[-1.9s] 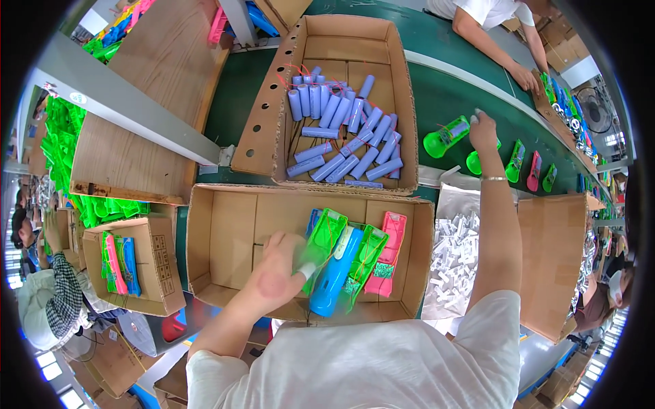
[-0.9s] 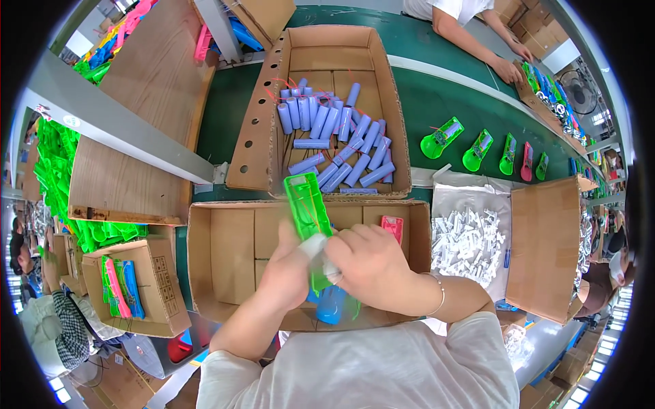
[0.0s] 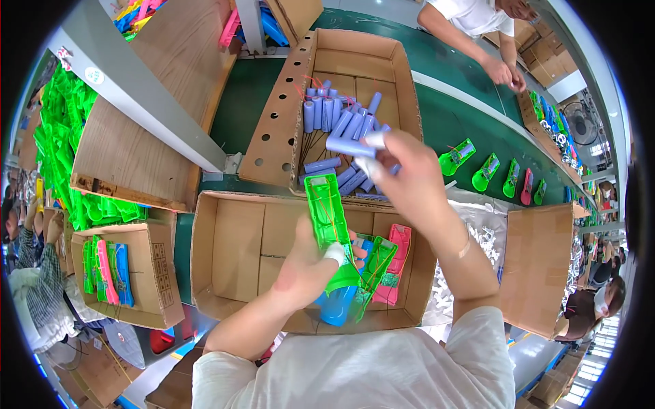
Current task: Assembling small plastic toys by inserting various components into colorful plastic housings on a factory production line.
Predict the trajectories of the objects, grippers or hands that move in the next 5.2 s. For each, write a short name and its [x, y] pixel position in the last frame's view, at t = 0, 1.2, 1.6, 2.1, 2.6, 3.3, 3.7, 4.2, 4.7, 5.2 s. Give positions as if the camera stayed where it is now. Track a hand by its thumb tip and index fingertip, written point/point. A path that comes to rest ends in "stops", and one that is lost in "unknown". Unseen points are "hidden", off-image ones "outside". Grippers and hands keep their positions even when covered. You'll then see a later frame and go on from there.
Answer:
green plastic housing: [331, 227] [317, 236] [308, 241] [307, 213] [309, 204] [316, 241] [373, 255] [375, 252] [371, 259] [425, 205]
purple cylindrical battery: [351, 147] [365, 223] [344, 232] [337, 218] [333, 213] [355, 235] [413, 254] [402, 252] [395, 257] [436, 199]
small white plastic clip: hidden hidden hidden hidden [444, 221] [432, 235] [419, 249] [411, 229] [392, 229] hidden
left hand: [335, 255]/[335, 214] [335, 235]/[335, 220] [326, 239]/[324, 223] [329, 231]/[321, 208] [324, 233]/[316, 206] [343, 248]/[335, 218] [389, 283]/[390, 235] [386, 278]/[386, 236] [376, 280]/[377, 236] [353, 275]/[342, 231]
right hand: [365, 165]/[367, 146] [370, 257]/[378, 250] [458, 241]/[460, 240] [453, 238]/[458, 229] [442, 237]/[452, 219] [450, 233]/[459, 215] [426, 247]/[428, 240] [416, 241]/[427, 230] [401, 239]/[407, 234] [458, 170]/[448, 156]

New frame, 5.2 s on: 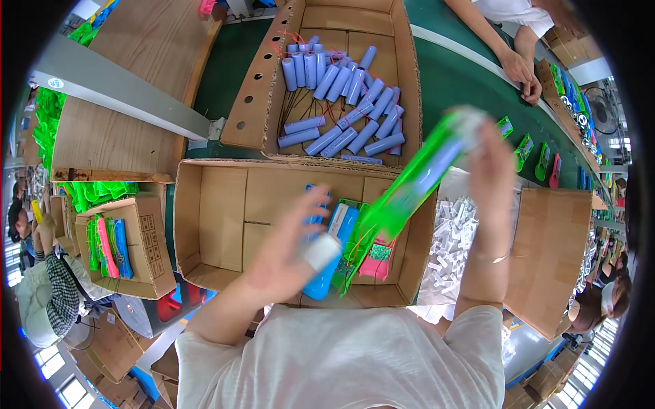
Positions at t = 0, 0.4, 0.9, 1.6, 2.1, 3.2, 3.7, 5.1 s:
green plastic housing: [422, 172] [472, 126] stops
blue plastic housing: [313, 213] [308, 227] [341, 179] [301, 183] [323, 198] [330, 200] [340, 208] [357, 218]
purple cylindrical battery: hidden hidden hidden hidden [367, 118] [327, 183] [332, 190] [358, 213]
left hand: [333, 247]/[324, 197] [303, 248]/[303, 217] [346, 225]/[346, 177] [311, 200]/[302, 167] [331, 223]/[326, 180] [317, 198]/[321, 171] [325, 203]/[334, 193] [350, 234]/[360, 199]
right hand: [464, 134]/[452, 117] [490, 103]/[493, 94] [347, 194]/[357, 186] [353, 140]/[352, 124] [394, 138]/[392, 116] [345, 234]/[347, 221] [475, 202]/[479, 203] [381, 198]/[385, 189]

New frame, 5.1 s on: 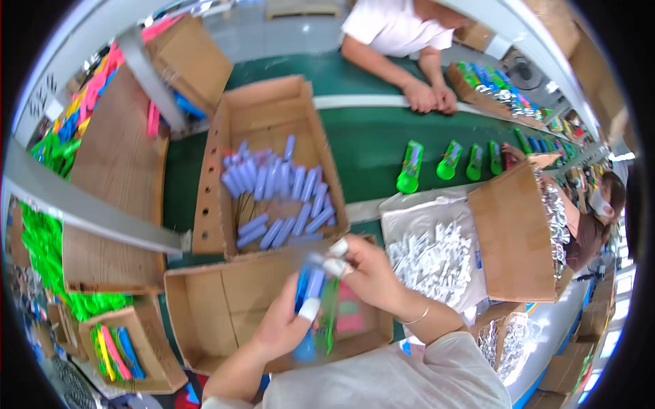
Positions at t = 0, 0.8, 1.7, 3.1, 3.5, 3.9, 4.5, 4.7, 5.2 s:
blue plastic housing: [309, 288] [380, 169] [402, 168] stops
purple cylindrical battery: [314, 283] [392, 157] hidden hidden hidden hidden hidden hidden hidden
blue plastic housing: [305, 343] [305, 343] [302, 281] [253, 285] [267, 285] [278, 281] [280, 281] [278, 279] [274, 280]
purple cylindrical battery: hidden hidden hidden [268, 217] [278, 244] [280, 267] [284, 268] [283, 266] [270, 263]
left hand: [313, 302]/[313, 272] [304, 317]/[291, 288] [305, 289]/[297, 254] [278, 298]/[247, 252] [289, 299]/[261, 255] [298, 303]/[267, 253] [299, 300]/[268, 251] [302, 301]/[270, 251] [278, 284]/[262, 253]
right hand: [327, 267]/[328, 258] [410, 146]/[404, 143] [321, 278]/[324, 271] [279, 221]/[279, 210] [289, 257]/[284, 236] [309, 293]/[293, 271] [306, 296]/[288, 282] [305, 293]/[298, 278] [298, 296]/[291, 287]

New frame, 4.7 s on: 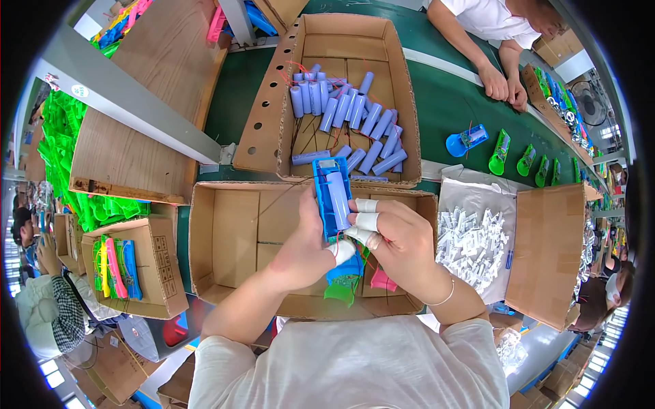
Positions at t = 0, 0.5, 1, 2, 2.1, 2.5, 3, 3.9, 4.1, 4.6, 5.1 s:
blue plastic housing: [337, 213] [327, 214] [335, 228] [338, 228] [338, 229] [345, 233] [367, 245] [378, 241] [381, 242] [409, 205] [447, 138]
purple cylindrical battery: [339, 200] [324, 194] [324, 210] [328, 211] [328, 213] [342, 212] [364, 230] [370, 240] [370, 241] [412, 194] hidden
small white plastic clip: hidden hidden hidden hidden hidden hidden [413, 217] [387, 218] [382, 216] hidden hidden
green plastic housing: [342, 286] [342, 286] [342, 286] [342, 286] [342, 286] [342, 286] [342, 286] [342, 286] [342, 286] [342, 286] [348, 259]
left hand: [349, 245]/[325, 181] [326, 219]/[313, 182] [320, 224]/[321, 197] [327, 226]/[324, 196] [326, 228]/[324, 196] [343, 234]/[338, 195] [365, 252]/[357, 207] [366, 267]/[367, 224] [364, 266]/[368, 218] [365, 262]/[346, 208] [340, 276]/[332, 247]
right hand: [356, 236]/[355, 218] [348, 238]/[345, 225] [436, 215]/[441, 214] [450, 219]/[453, 217] [453, 217]/[456, 216] [461, 209]/[461, 195] [408, 229]/[422, 212] [400, 229]/[394, 229] [396, 228]/[390, 229] [429, 165]/[425, 154] [470, 115]/[474, 106]

